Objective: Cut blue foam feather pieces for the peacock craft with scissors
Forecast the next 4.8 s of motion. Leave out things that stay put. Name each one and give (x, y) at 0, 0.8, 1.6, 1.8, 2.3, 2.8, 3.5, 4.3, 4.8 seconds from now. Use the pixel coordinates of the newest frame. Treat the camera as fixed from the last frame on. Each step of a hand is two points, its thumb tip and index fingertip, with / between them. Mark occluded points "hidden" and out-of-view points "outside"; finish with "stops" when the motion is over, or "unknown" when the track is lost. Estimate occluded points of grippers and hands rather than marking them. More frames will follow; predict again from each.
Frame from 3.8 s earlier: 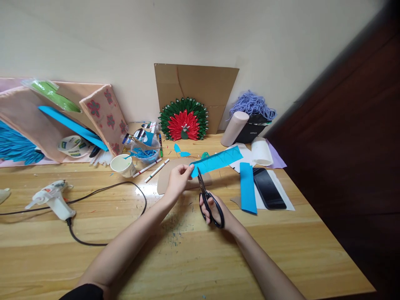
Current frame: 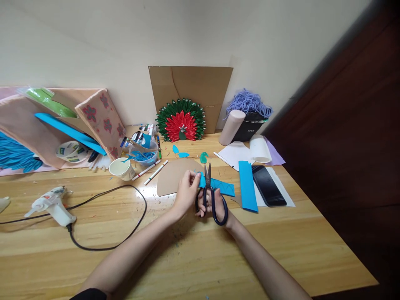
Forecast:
black scissors: (209, 194) (204, 199) (203, 199) (203, 198) (205, 200) (205, 199) (204, 198) (223, 186) (209, 195)
left hand: (200, 174)/(198, 180) (195, 170)/(193, 176) (194, 169)/(193, 176) (193, 169)/(192, 176) (195, 170)/(193, 177) (196, 171)/(194, 177) (194, 169)/(193, 175) (214, 186)/(209, 184) (201, 175)/(198, 178)
right hand: (217, 187)/(201, 197) (211, 197)/(198, 205) (201, 198)/(197, 204) (198, 198)/(198, 204) (215, 197)/(197, 206) (208, 200)/(197, 206) (210, 197)/(198, 205) (211, 182)/(211, 186) (216, 188)/(201, 202)

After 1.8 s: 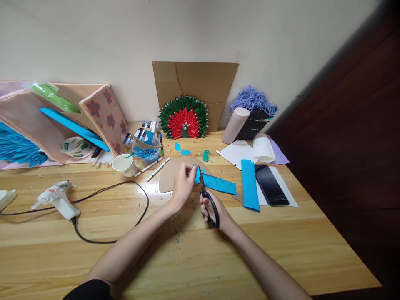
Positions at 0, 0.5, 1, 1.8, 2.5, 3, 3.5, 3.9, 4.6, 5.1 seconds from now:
black scissors: (205, 196) (206, 197) (206, 196) (206, 195) (225, 184) (211, 192) (209, 194) (208, 195) (217, 187) (225, 183)
blue foam strip with drawn outlines: (217, 184) (217, 184) (217, 184) (217, 184) (217, 184) (217, 184) (217, 184) (217, 184) (217, 184) (208, 179)
small blue foam feather piece: (198, 173) (200, 174) (201, 174) (198, 173) (210, 181) (198, 172) (197, 171) (196, 171) (183, 161) (176, 149)
left hand: (196, 166)/(194, 173) (198, 168)/(195, 174) (199, 168)/(197, 175) (196, 166)/(195, 172) (216, 184)/(211, 182) (203, 172)/(200, 176) (200, 171)/(198, 175) (200, 171)/(198, 175) (186, 160)/(183, 165) (199, 166)/(197, 163)
right hand: (200, 196)/(199, 201) (217, 195)/(198, 204) (210, 197)/(199, 203) (212, 194)/(199, 203) (214, 180)/(213, 184) (219, 186)/(203, 199) (216, 192)/(202, 203) (207, 192)/(203, 202) (219, 183)/(210, 193) (231, 175)/(217, 187)

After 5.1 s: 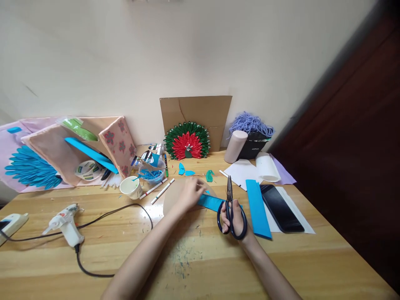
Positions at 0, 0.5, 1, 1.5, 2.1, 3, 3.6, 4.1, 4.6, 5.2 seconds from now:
black scissors: (230, 207) (230, 207) (234, 208) (226, 212) (221, 207) (224, 202) (222, 205) (197, 227) (196, 223) (196, 221)
blue foam strip with drawn outlines: (212, 203) (215, 187) (211, 205) (206, 223) (204, 223) (201, 200) (195, 202) (175, 190) (182, 194) (179, 192)
left hand: (204, 188)/(202, 185) (201, 185)/(201, 189) (196, 203)/(196, 205) (188, 200)/(188, 204) (194, 205)/(186, 198) (188, 200)/(188, 209) (185, 199)/(184, 212) (171, 196)/(174, 207) (182, 200)/(183, 208) (182, 198)/(181, 207)
right hand: (235, 198)/(222, 210) (236, 199)/(222, 209) (216, 203)/(219, 211) (208, 209)/(209, 217) (208, 203)/(206, 212) (212, 198)/(215, 204) (214, 199)/(216, 206) (210, 220)/(193, 242) (206, 212)/(187, 234) (207, 216)/(194, 234)

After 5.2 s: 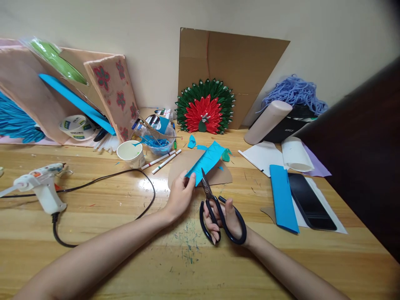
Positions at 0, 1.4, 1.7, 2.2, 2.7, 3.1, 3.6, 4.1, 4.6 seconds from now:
blue foam strip with drawn outlines: (206, 162) (207, 170) (210, 173) (208, 176) (211, 181) (211, 184) (214, 189) (216, 190) (216, 192)
left hand: (195, 173)/(192, 183) (187, 170)/(187, 184) (192, 172)/(187, 186) (191, 173)/(186, 185) (194, 175)/(188, 187) (193, 173)/(187, 186) (194, 175)/(187, 187) (197, 176)/(189, 188) (197, 176)/(189, 189)
right hand: (230, 199)/(207, 216) (226, 203)/(207, 220) (230, 201)/(207, 219) (228, 205)/(210, 221) (226, 206)/(209, 221) (229, 208)/(210, 223) (225, 212)/(209, 222) (226, 211)/(209, 222) (227, 207)/(211, 216)

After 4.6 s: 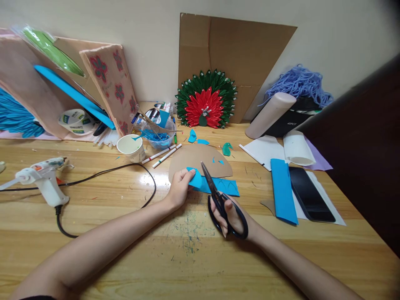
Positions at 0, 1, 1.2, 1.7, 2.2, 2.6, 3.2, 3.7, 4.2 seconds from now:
black scissors: (217, 197) (230, 180) (228, 179) (213, 201) stops
small blue foam feather piece: hidden (208, 178) (203, 172) (198, 162) stops
left hand: (198, 169)/(189, 182) (210, 179)/(204, 183) (208, 173)/(201, 180) (201, 164)/(195, 172) (204, 166)/(196, 175) (205, 167)/(198, 176) (205, 167)/(198, 175) (204, 167)/(198, 175) (202, 163)/(197, 172)
right hand: (228, 199)/(211, 208) (218, 180)/(219, 183) (226, 174)/(216, 185) (222, 196)/(205, 212) (224, 195)/(205, 210) (226, 196)/(205, 210) (228, 202)/(206, 211) (217, 207)/(207, 211) (215, 210)/(208, 212)

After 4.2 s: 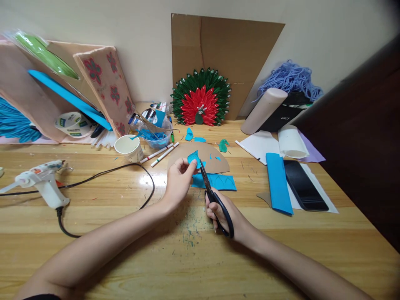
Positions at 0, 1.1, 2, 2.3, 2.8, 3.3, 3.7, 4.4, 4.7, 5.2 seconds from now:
black scissors: (211, 195) (211, 196) (213, 194) (213, 194) (213, 192) (212, 193) (212, 193) (228, 178) (222, 183) (214, 193)
blue foam strip with drawn outlines: (216, 182) (216, 182) (216, 182) (216, 182) (216, 182) (216, 182) (216, 182) (216, 182) (213, 172) (204, 141)
small blue foam feather piece: (194, 159) (194, 160) (197, 167) (195, 164) (199, 166) (196, 165) (196, 165) (190, 135) stops
left hand: (198, 160)/(194, 169) (197, 161)/(194, 168) (197, 167)/(189, 174) (197, 162)/(190, 170) (201, 163)/(192, 174) (195, 161)/(187, 170) (196, 162)/(189, 171) (190, 162)/(186, 160) (199, 167)/(196, 169) (198, 155)/(188, 149)
right hand: (212, 204)/(206, 207) (214, 205)/(206, 207) (222, 201)/(209, 205) (221, 199)/(208, 204) (224, 197)/(207, 204) (214, 201)/(208, 204) (218, 203)/(208, 205) (236, 173)/(220, 186) (234, 178)/(213, 191) (224, 185)/(205, 202)

